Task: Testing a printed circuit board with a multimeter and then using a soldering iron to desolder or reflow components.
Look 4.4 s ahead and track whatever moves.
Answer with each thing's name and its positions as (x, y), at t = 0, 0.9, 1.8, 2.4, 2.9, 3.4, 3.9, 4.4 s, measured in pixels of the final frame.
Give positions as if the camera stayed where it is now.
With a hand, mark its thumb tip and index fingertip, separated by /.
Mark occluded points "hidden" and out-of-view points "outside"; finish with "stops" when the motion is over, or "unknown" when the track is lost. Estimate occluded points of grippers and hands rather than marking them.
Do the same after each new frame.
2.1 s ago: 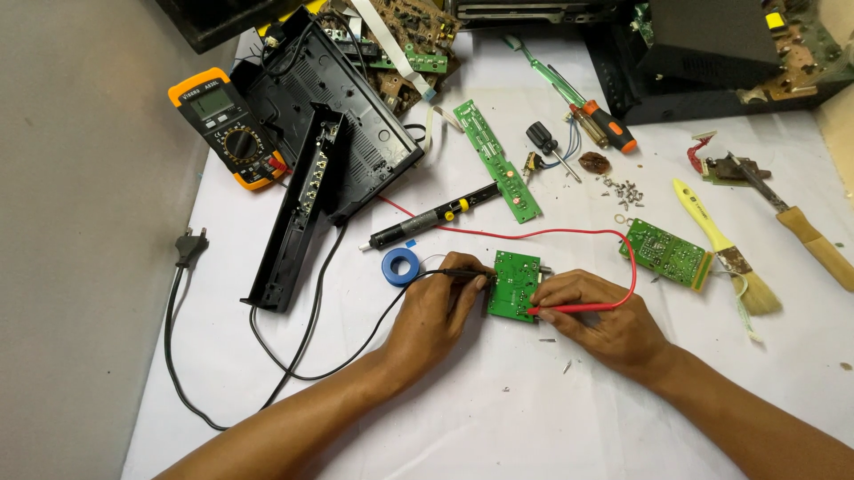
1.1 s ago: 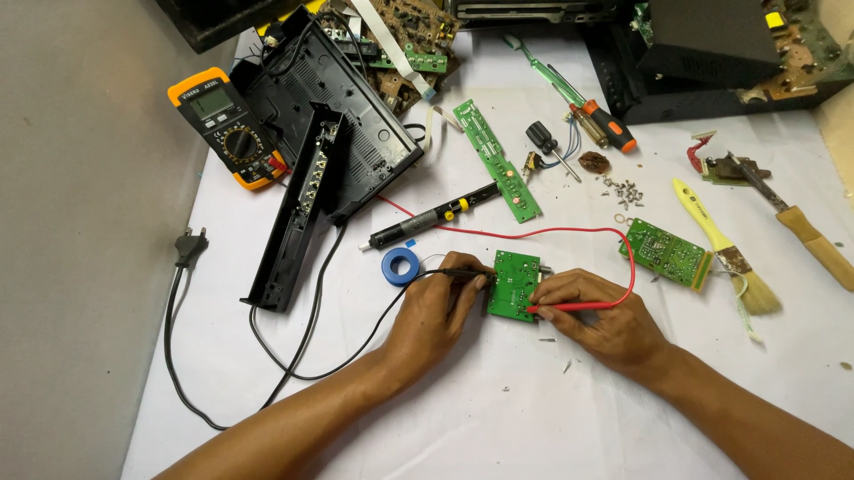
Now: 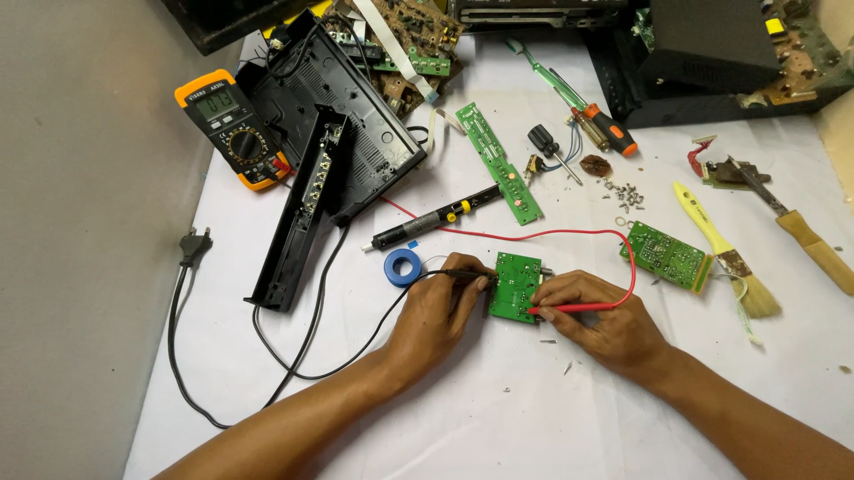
red multimeter probe: (571, 308) (573, 309) (575, 309) (573, 309) (572, 309) (573, 307) (573, 309) (589, 280)
right hand: (542, 308)/(544, 307) (541, 311)/(545, 311) (544, 308)/(548, 310) (543, 309)/(549, 310) (542, 310)/(546, 310) (542, 309)/(545, 307) (542, 310)/(546, 310) (558, 272)/(558, 275)

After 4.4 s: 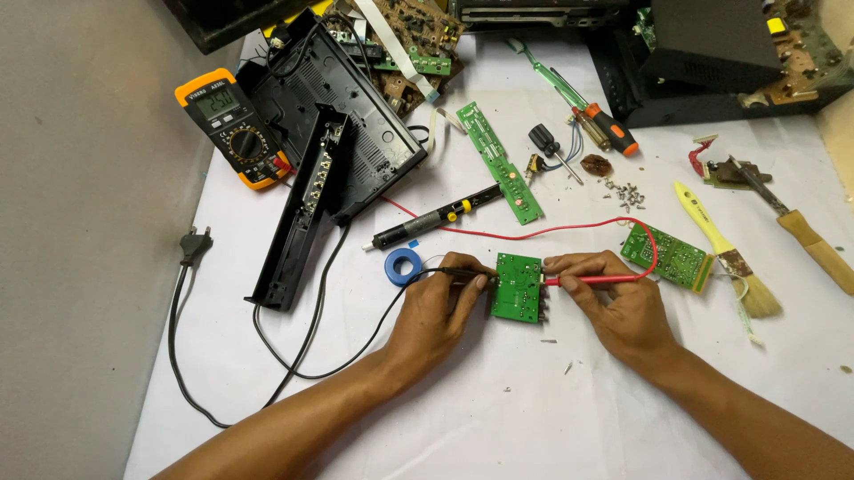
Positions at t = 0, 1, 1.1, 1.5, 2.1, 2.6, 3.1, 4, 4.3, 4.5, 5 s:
red multimeter probe: (590, 280) (582, 290) (582, 290) (587, 282) (586, 285) (586, 286) (588, 287) (604, 256) (596, 262) (594, 263) (610, 422)
black multimeter probe: (466, 272) (458, 267) (456, 265) (457, 264) (449, 262) (448, 267) (447, 264) (451, 261) (452, 259) (445, 254) (435, 250)
small green circuit board with jacks: (518, 287) (516, 305) (516, 305) (515, 305) (523, 317) (520, 299) (515, 281) (519, 295) stops
left hand: (485, 278)/(484, 271) (478, 272)/(478, 266) (475, 272)/(476, 267) (477, 270)/(478, 263) (464, 265)/(465, 270) (476, 273)/(475, 285) (471, 268)/(472, 277) (472, 266)/(476, 265) (473, 266)/(477, 261) (461, 261)/(466, 256) (446, 253)/(449, 252)
right hand: (559, 273)/(558, 276) (551, 289)/(551, 288) (552, 289)/(552, 289) (560, 277)/(559, 275) (557, 284)/(555, 284) (559, 281)/(557, 282) (563, 281)/(563, 281) (587, 257)/(584, 254) (583, 262)/(576, 259) (587, 261)/(575, 256) (642, 473)/(593, 462)

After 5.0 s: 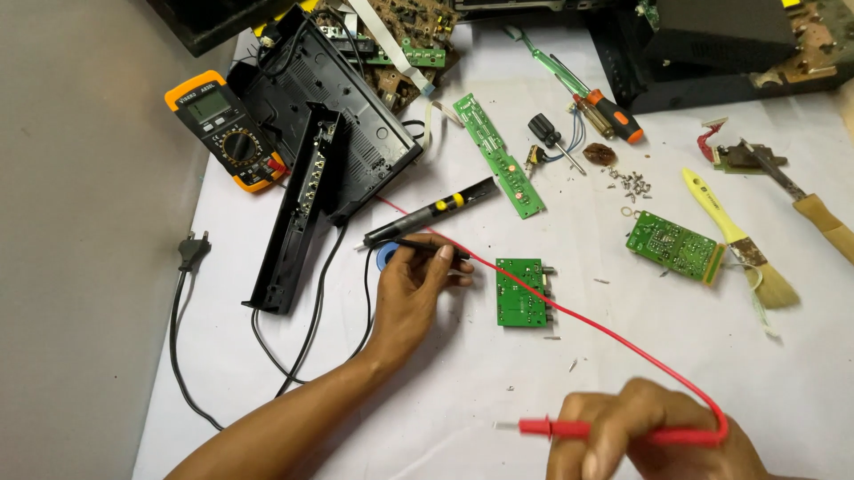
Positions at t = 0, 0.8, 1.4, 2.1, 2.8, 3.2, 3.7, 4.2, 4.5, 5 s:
red multimeter probe: (614, 432) (652, 228) (585, 245) (574, 267) (570, 271) (570, 272) (567, 273) (557, 272) stops
black multimeter probe: (435, 248) (452, 259) (459, 260) (460, 266) stops
left hand: (446, 251)/(449, 249) (466, 265)/(472, 261) (476, 267)/(480, 261) (477, 274)/(479, 268) (481, 279)/(481, 274) stops
right hand: outside/(597, 474) (653, 223)/(623, 215) (569, 247)/(561, 238) (556, 267)/(557, 264) (551, 271)/(554, 268) (551, 273)/(554, 269) (549, 275)/(552, 270) (543, 278)/(540, 268) stops

